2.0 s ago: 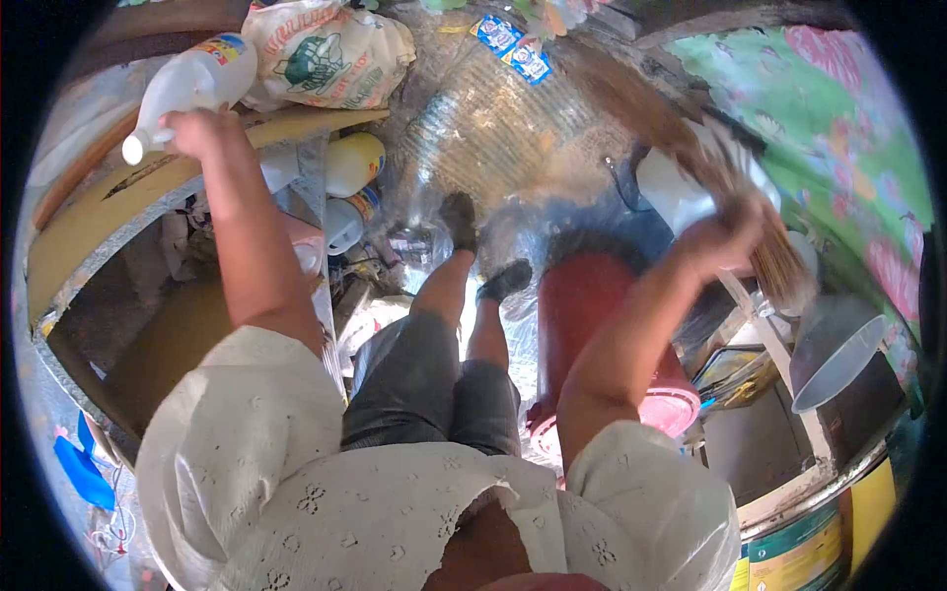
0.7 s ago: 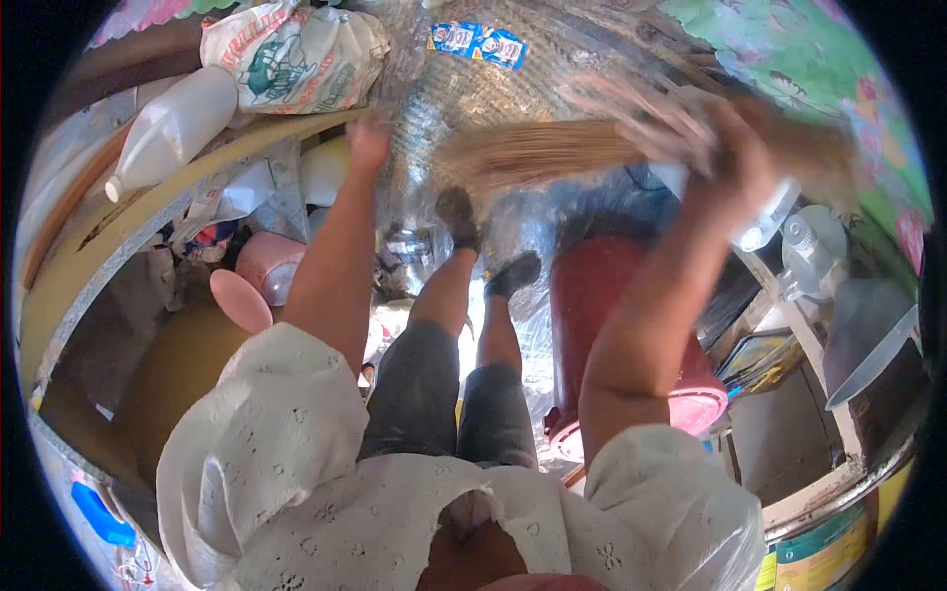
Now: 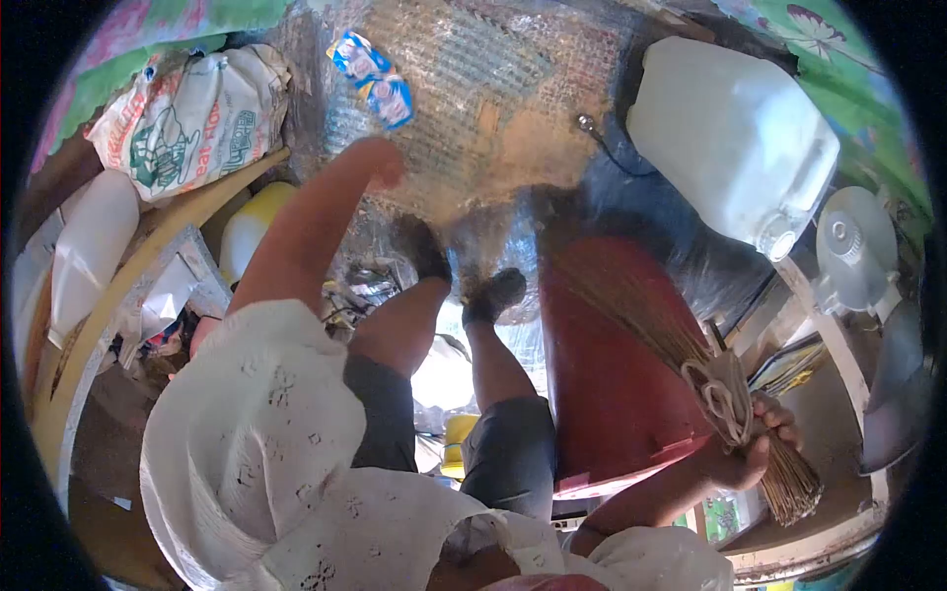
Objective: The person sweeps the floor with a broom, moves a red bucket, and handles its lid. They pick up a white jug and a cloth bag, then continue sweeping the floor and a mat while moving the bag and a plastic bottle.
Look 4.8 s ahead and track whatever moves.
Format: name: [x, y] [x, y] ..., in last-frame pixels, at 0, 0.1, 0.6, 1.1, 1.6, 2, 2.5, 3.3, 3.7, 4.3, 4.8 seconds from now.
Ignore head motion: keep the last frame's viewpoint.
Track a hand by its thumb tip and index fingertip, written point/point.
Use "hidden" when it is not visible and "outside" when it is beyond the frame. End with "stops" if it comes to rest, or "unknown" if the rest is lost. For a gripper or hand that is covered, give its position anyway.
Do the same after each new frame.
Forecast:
stick broom: [684, 355] [683, 326] [696, 327] [698, 337] [719, 414] [715, 488] [795, 509] [637, 299] [580, 215] [615, 42] outside
green checkered woven mat: [436, 111] [436, 111] [433, 119] [437, 103] [384, 281] [353, 280] [360, 326] [327, 325] [341, 321] [347, 335] [346, 331]
left hand: [397, 146]/[397, 141] [446, 81]/[449, 68] [415, 95]/[417, 76] [436, 118]/[432, 112] [334, 393]/[323, 366] [314, 396]/[301, 385] [277, 424]/[285, 400] [283, 452]/[275, 428] [291, 436]/[288, 417] [299, 429]/[300, 418] [307, 423]/[309, 413]
right hand: [761, 441]/[782, 425] [769, 422]/[786, 417] [781, 425]/[798, 412] [774, 429]/[793, 420] [758, 440]/[782, 440] [758, 503]/[780, 498] outside [734, 300]/[771, 265] [729, 135]/[774, 131] [817, 41]/[785, 3] [295, 69]/[325, 10]

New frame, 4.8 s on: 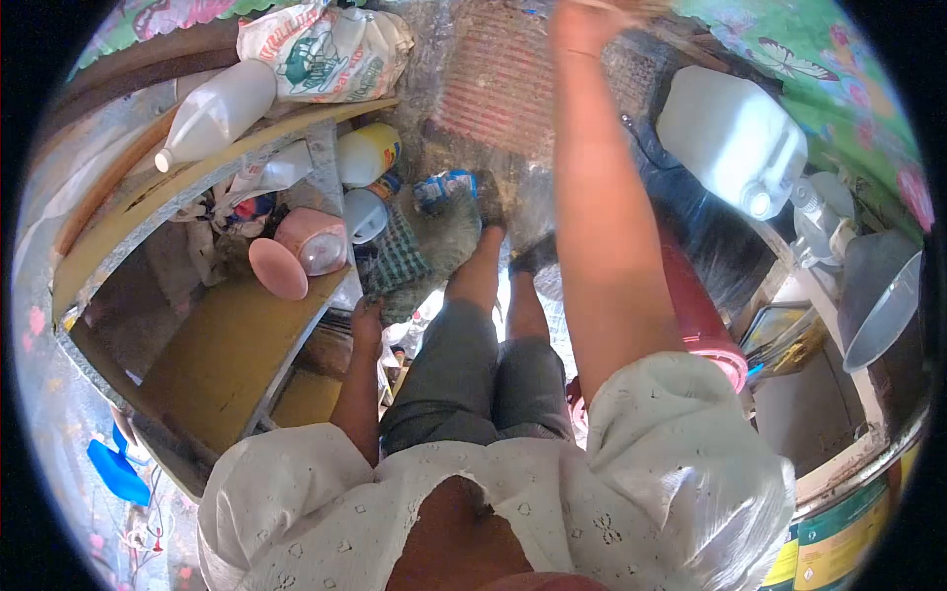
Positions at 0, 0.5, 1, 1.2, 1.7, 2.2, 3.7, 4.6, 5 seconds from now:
stick broom: [599, 9] [499, 24] [658, 64] [650, 178] [672, 216] [641, 181] [699, 227] stops
green checkered woven mat: [419, 248] [423, 243] [464, 208] [491, 187] [440, 164] [424, 173] [489, 99] [530, 97] [547, 86]
left hand: [381, 300]/[384, 294] [382, 297]/[380, 291] [434, 264]/[426, 240] [443, 257]/[442, 223] [385, 229]/[387, 200] [388, 200]/[386, 190] [555, 189]/[558, 186] [550, 58]/[549, 50] [502, 76]/[474, 45]
right hand: [514, 34]/[533, 15] [503, 33]/[528, 18] [717, 86]/[717, 78] [703, 124]/[707, 119] [709, 217]/[731, 212] [675, 186]/[696, 176] [780, 294]/[791, 295] stops

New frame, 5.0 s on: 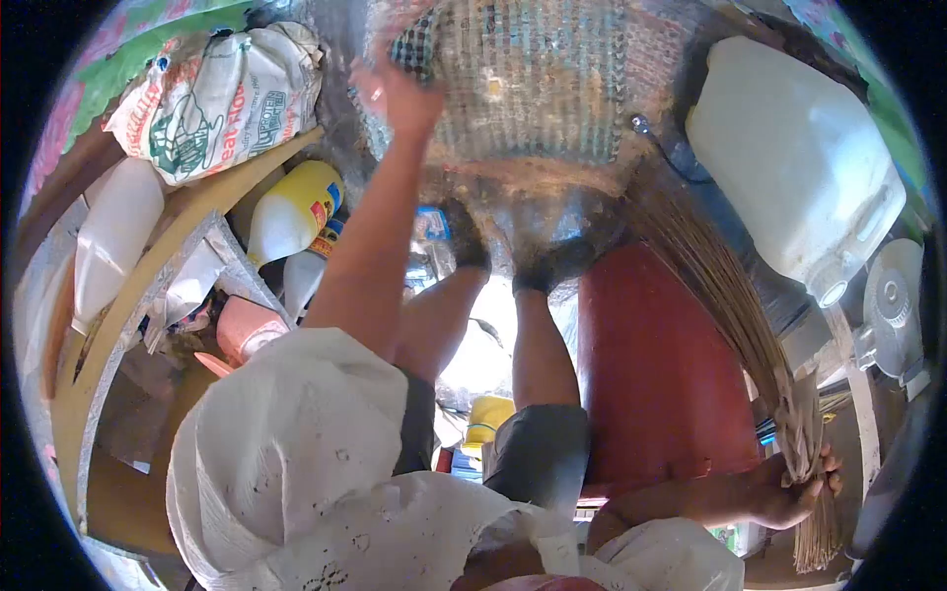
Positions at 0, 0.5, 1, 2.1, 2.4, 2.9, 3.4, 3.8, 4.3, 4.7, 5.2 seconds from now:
stick broom: [747, 332] [742, 327] [748, 348] [673, 471] [612, 224] [616, 280] [509, 117] [339, 154] [379, 193] [495, 357] [481, 279]
green checkered woven mat: [511, 81] [495, 80] [502, 79] [270, 478] [163, 546] hidden hidden [70, 479] [89, 491] [80, 499] [89, 479]
pink striped woven mat: [651, 66] [651, 66] [651, 70] outside hidden hidden hidden hidden hidden hidden hidden
blue and white sachet wrapper: [429, 225] [429, 225] [429, 225] [429, 225] [429, 225] [429, 225] [429, 225] [429, 225] [429, 225] [488, 309] [474, 427]
left hand: [438, 77]/[379, 44] [370, 33]/[357, 26] [390, 57]/[386, 46] [278, 550]/[252, 538] outside/[157, 579] unknown
right hand: [816, 488]/[832, 478] [817, 487]/[834, 477] [819, 460]/[825, 411] [654, 548]/[688, 505] [612, 304]/[624, 270] [630, 380]/[633, 311] [596, 215]/[589, 161] [529, 204]/[490, 125] [540, 264]/[486, 193] [523, 328]/[512, 301] [564, 272]/[566, 236]

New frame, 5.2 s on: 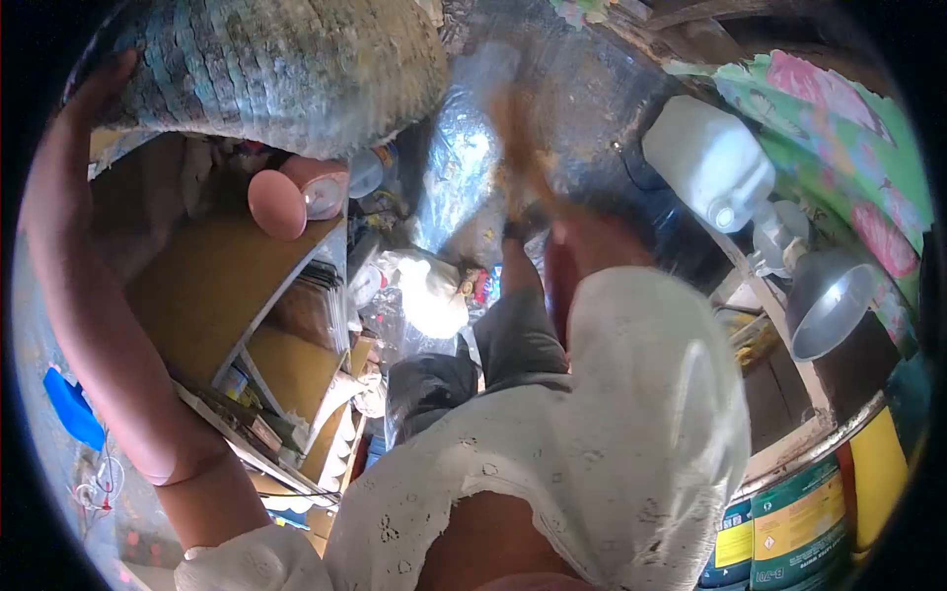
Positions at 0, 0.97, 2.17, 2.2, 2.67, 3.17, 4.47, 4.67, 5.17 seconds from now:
stick broom: [530, 170] [679, 193] [571, 210] [556, 230] [562, 166] [581, 100] [628, 225] [493, 307] [528, 194]
green checkered woven mat: [274, 74] [291, 63] [292, 69] [291, 66] [281, 86] [281, 87] [285, 92] [286, 86] [288, 75]
left hand: [108, 82]/[117, 51] [130, 62]/[120, 41] [144, 53]/[130, 31] [151, 43]/[135, 22] [141, 57]/[125, 36] [140, 57]/[137, 21] [132, 70]/[133, 17] unknown
right hand: [579, 172]/[582, 155] [666, 251]/[677, 233] [663, 235]/[661, 210] [661, 239]/[659, 214] [662, 195]/[630, 183] [594, 167]/[594, 145] [663, 269]/[656, 250] [561, 324]/[548, 293] [589, 210]/[586, 175]

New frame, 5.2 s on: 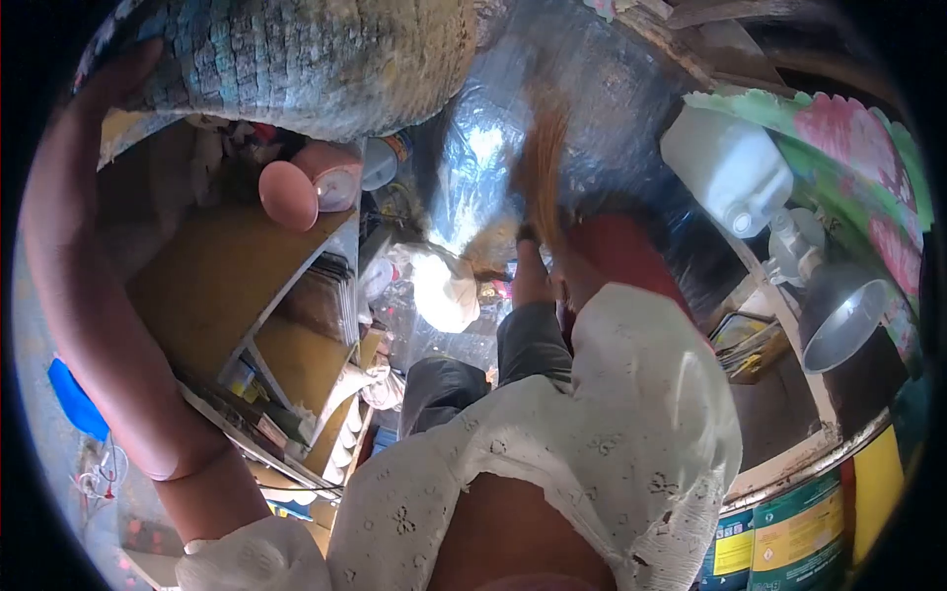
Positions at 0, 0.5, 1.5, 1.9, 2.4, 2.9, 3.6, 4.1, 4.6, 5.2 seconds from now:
stick broom: [545, 192] [561, 143] [586, 254] [553, 283] [608, 285] [621, 288] [640, 215] [529, 201] [523, 180] outside
green checkered woven mat: [296, 66] [303, 40] [322, 28] [327, 21] [456, 52] [577, 67] [564, 59] stops
left hand: [134, 59]/[156, 25] [139, 50]/[146, 20] [151, 37]/[158, 15] [153, 48]/[161, 27] [520, 55]/[501, 3] outside [453, 196]/[445, 181] [414, 207]/[413, 213] [452, 137]/[439, 139] outside
right hand: [606, 210]/[605, 175] [590, 198]/[598, 185] [622, 333]/[614, 291] [596, 323]/[587, 309] [621, 376]/[636, 322] [623, 394]/[640, 346] [662, 353]/[685, 285] [587, 191]/[581, 180] [574, 171]/[559, 167] [718, 38]/outside

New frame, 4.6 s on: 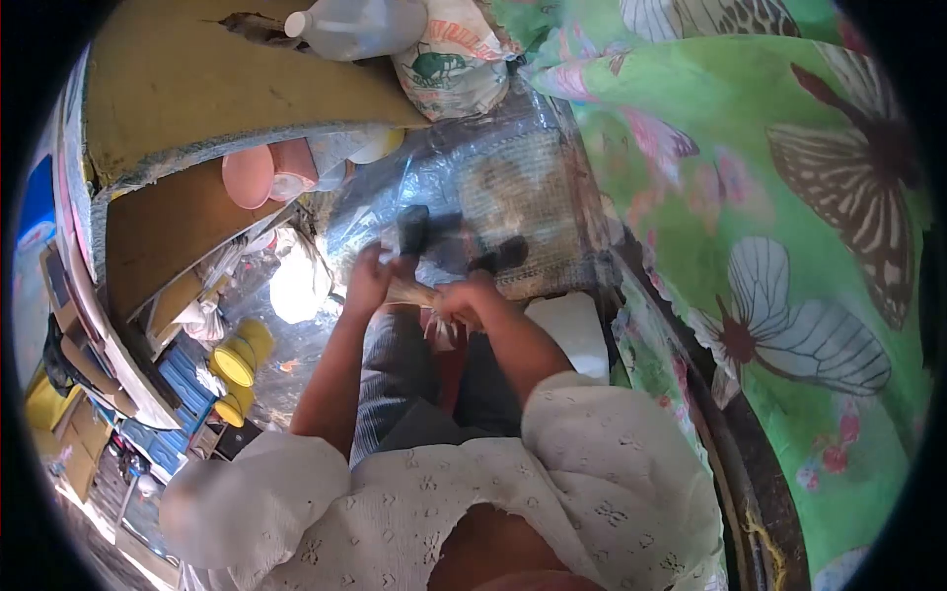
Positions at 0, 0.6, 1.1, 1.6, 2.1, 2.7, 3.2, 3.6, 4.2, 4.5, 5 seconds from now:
stick broom: [414, 293] [556, 207] [550, 161] [456, 202] [466, 238] [403, 281] [348, 306] [412, 313] [391, 323] [353, 356] [357, 363]
white printed flour sack: [453, 62] [449, 58] [468, 66] [490, 71] stops
left hand: [393, 260]/[384, 247] [488, 52]/[497, 31] outside outside [447, 167]/[426, 131] [349, 315]/[324, 296] [322, 377]/[302, 368] [340, 407]/[327, 403] [339, 415]/[327, 415] [334, 407]/[326, 408] [334, 405]/[331, 406]
right hand: [450, 315]/[444, 299] [595, 347]/[608, 293] [561, 239]/[566, 221] [479, 238]/[474, 227] [501, 266]/[495, 242] [445, 320]/[436, 294] [383, 331]/[383, 300] [392, 306]/[398, 301] [404, 346]/[412, 338] [368, 373]/[372, 359] [359, 369]/[368, 370]

